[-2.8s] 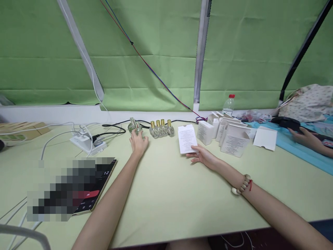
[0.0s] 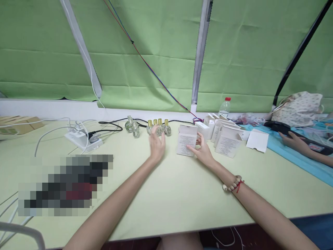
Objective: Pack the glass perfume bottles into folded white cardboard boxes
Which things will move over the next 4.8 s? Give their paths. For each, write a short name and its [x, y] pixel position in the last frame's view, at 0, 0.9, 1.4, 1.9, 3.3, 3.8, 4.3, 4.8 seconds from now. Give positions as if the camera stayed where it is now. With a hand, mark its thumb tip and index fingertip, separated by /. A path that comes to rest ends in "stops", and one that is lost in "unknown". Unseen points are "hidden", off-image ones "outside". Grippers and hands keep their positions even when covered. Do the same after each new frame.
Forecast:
white cardboard perfume box: [187, 141] [186, 141] [187, 141] [187, 141] [186, 142] [181, 149] stops
clear glass perfume bottle: [136, 131] [134, 131] [135, 131] [136, 131] [150, 130] [182, 134] [182, 136] [180, 141]
left hand: [163, 135]/[159, 127] [138, 138]/[137, 137] [141, 138]/[140, 135] [139, 137]/[131, 127] [153, 131]/[152, 129] [179, 135]/[176, 133] [178, 135]/[177, 133] [182, 140]/[179, 142]
right hand: [188, 146]/[196, 132] [187, 148]/[192, 137] [187, 148]/[192, 136] [187, 148]/[193, 136] [190, 143]/[192, 135] [185, 147]/[184, 138] [183, 150]/[182, 139] [184, 150]/[184, 135]

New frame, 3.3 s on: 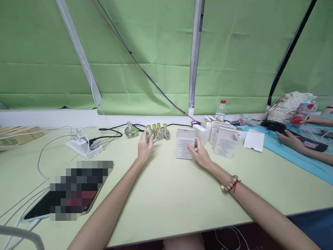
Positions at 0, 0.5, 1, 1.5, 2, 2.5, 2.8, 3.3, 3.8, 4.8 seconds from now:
white cardboard perfume box: [185, 144] [180, 152] [179, 154] [180, 152] [179, 151] [181, 150] stops
clear glass perfume bottle: [149, 135] [179, 137] [180, 139] [178, 144] hidden hidden hidden hidden hidden hidden
left hand: [152, 135]/[151, 133] [176, 138]/[174, 137] [176, 138]/[175, 137] [180, 143]/[177, 145] [179, 144]/[175, 138] [177, 147]/[171, 138] [177, 147]/[172, 139] [178, 146]/[173, 135] [178, 147]/[172, 135] [177, 147]/[177, 143]
right hand: [189, 145]/[190, 137] [184, 150]/[182, 141] [182, 153]/[181, 141] [183, 152]/[182, 138] [184, 152]/[184, 141] [186, 150]/[190, 137] [185, 150]/[189, 139] [189, 146]/[188, 139] [192, 143]/[189, 139] [192, 144]/[186, 143]

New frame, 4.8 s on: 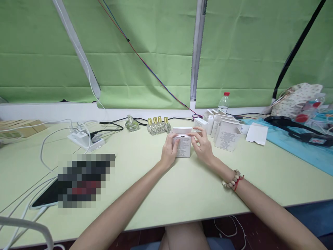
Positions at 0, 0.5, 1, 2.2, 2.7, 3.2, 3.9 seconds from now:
left hand: [178, 140]/[178, 136] [177, 140]/[174, 134] [177, 141]/[173, 131] [174, 141]/[172, 133] [174, 140]/[177, 137] [176, 140]/[179, 137] [182, 144]/[185, 139]
right hand: [193, 137]/[187, 136] [190, 140]/[186, 137] [191, 141]/[191, 134] [188, 145]/[187, 140] [187, 145]/[186, 140] [191, 142]/[188, 140] [194, 136]/[200, 125]

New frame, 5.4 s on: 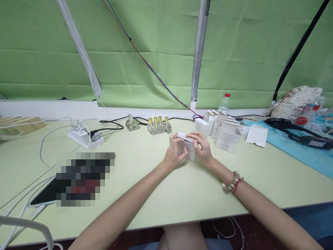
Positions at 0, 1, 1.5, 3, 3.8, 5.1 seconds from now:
white cardboard perfume box: [187, 147] [189, 147] [189, 147] [190, 147] [191, 141] [192, 137]
right hand: [194, 140]/[186, 137] [193, 140]/[187, 136] [193, 140]/[188, 136] [193, 141]/[187, 140] [191, 143]/[196, 128] [188, 146]/[193, 138]

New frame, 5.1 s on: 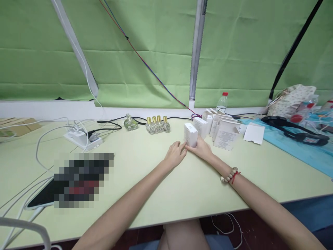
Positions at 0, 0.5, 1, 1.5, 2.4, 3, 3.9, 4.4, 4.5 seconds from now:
white cardboard perfume box: [191, 135] [191, 135] [183, 140] [180, 139] [176, 141] [175, 139] stops
left hand: [185, 150]/[186, 143] [186, 149]/[185, 142] [175, 134]/[178, 138] [170, 135]/[176, 135] [166, 139]/[171, 137] [164, 139]/[169, 135] stops
right hand: [187, 145]/[192, 137] [189, 145]/[194, 142] [193, 146]/[187, 137] [191, 144]/[188, 133] [183, 147]/[182, 139] [181, 146]/[186, 129] [182, 146]/[189, 143] [182, 145]/[191, 140] [181, 145]/[191, 140]

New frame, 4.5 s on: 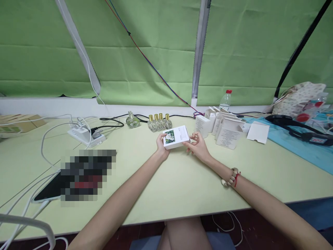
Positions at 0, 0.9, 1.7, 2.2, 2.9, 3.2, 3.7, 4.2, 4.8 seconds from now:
white cardboard perfume box: [176, 137] [175, 137] [177, 136] [177, 136] [179, 137] [179, 137] [181, 138] [184, 134] [187, 133]
left hand: [167, 134]/[171, 132] [166, 134]/[170, 132] [168, 132]/[173, 132] [168, 132]/[173, 132] [169, 132]/[176, 133] [169, 132]/[177, 134] [170, 130]/[176, 132] [175, 132]/[180, 131] [174, 135]/[178, 130]
right hand: [184, 142]/[193, 138] [184, 141]/[189, 141] [188, 138]/[193, 137] [188, 138]/[191, 138] [186, 141]/[188, 130] [186, 141]/[188, 129] [183, 148]/[188, 135] [185, 143]/[188, 138] [189, 141]/[192, 138]

